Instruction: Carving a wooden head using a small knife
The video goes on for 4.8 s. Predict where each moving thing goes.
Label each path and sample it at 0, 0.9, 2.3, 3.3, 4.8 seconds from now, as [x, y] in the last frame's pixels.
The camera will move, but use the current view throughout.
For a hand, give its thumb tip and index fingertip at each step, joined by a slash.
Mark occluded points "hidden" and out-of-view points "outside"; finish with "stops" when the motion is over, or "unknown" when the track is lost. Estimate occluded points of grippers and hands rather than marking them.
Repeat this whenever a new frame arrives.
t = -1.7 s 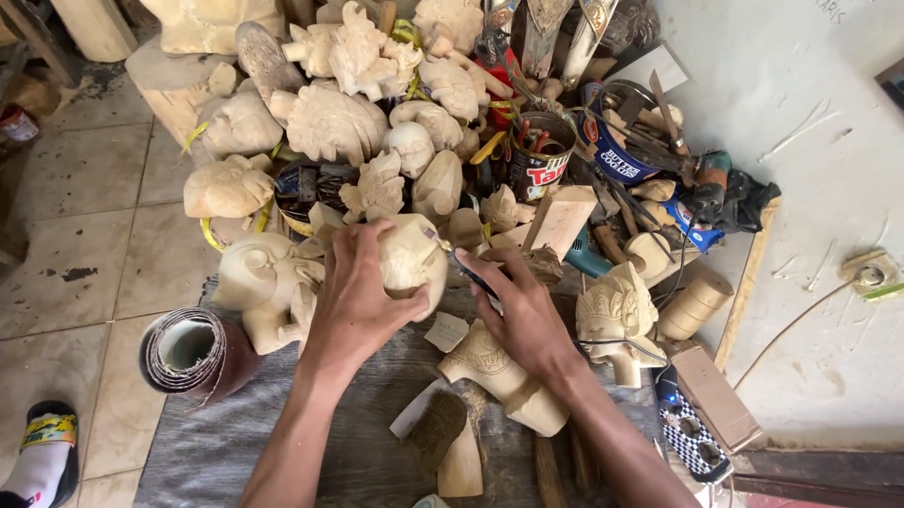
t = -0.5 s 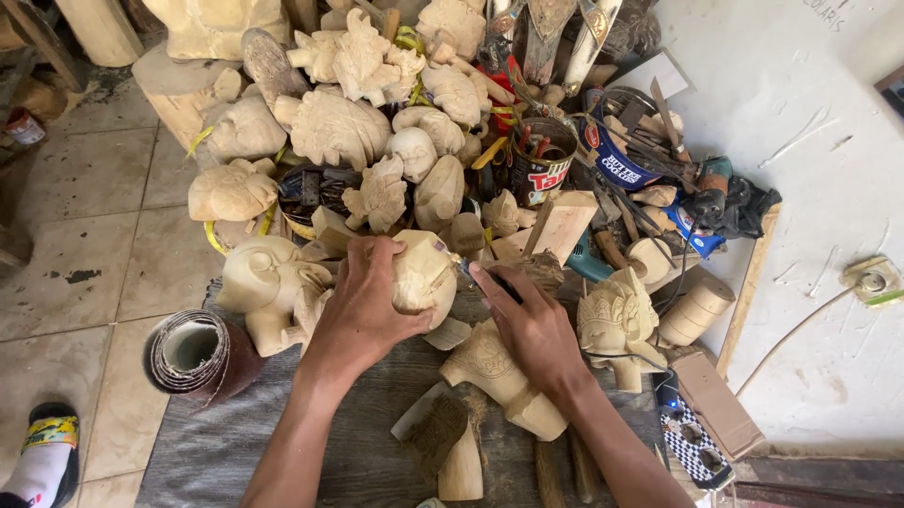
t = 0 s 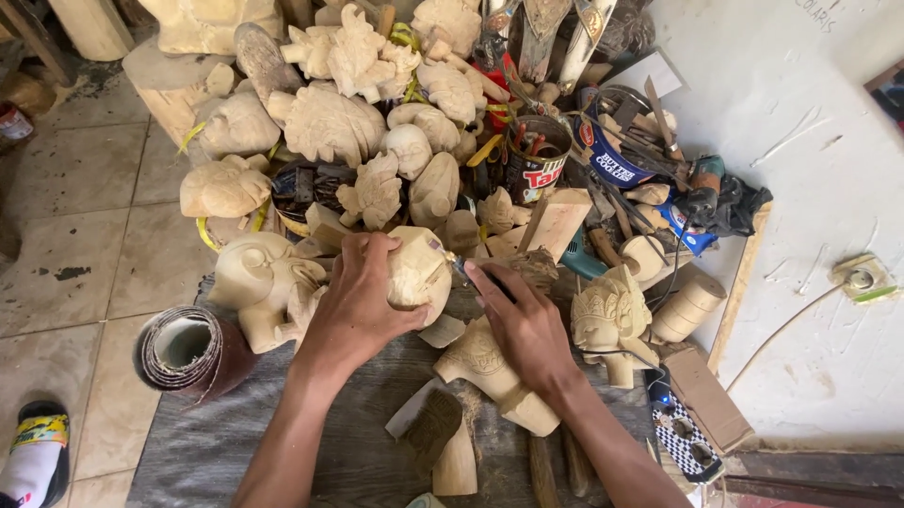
left hand: [429, 310]/[398, 248] [427, 311]/[395, 248] [428, 308]/[395, 247] [428, 313]/[397, 238] [428, 325]/[409, 232]

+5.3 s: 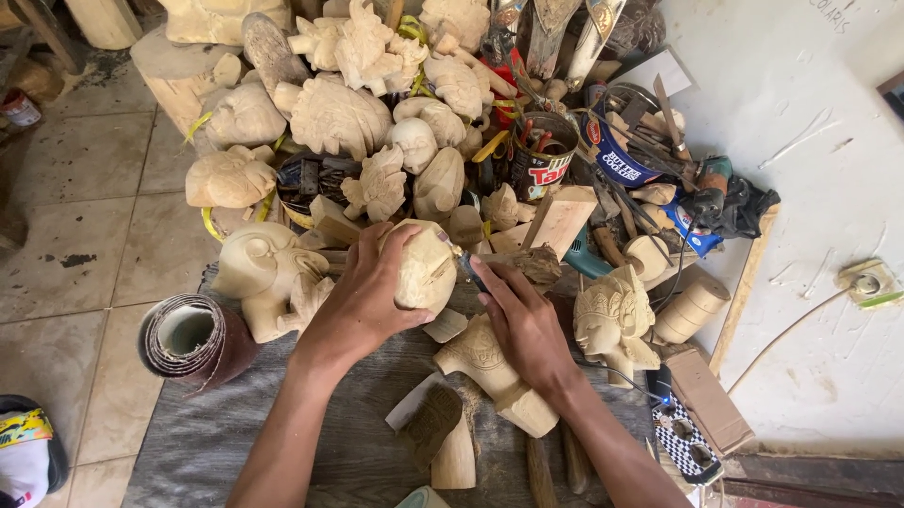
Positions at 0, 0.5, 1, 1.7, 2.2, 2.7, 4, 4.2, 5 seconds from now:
small dark-handled rotary carving tool: [472, 271] [480, 269] [481, 266] [482, 267] [485, 266] [492, 268] [490, 278] stops
left hand: [433, 316]/[416, 223] [418, 274]/[410, 225] [414, 260]/[402, 228] [431, 279]/[403, 225] [442, 313]/[415, 227] [444, 308]/[414, 228] [444, 282]/[409, 216] stops
right hand: [481, 293]/[470, 257] [488, 290]/[477, 252] [486, 287]/[476, 248] [486, 290]/[476, 251] [490, 288]/[482, 252] [494, 289]/[487, 250] [499, 297]/[484, 262] stops

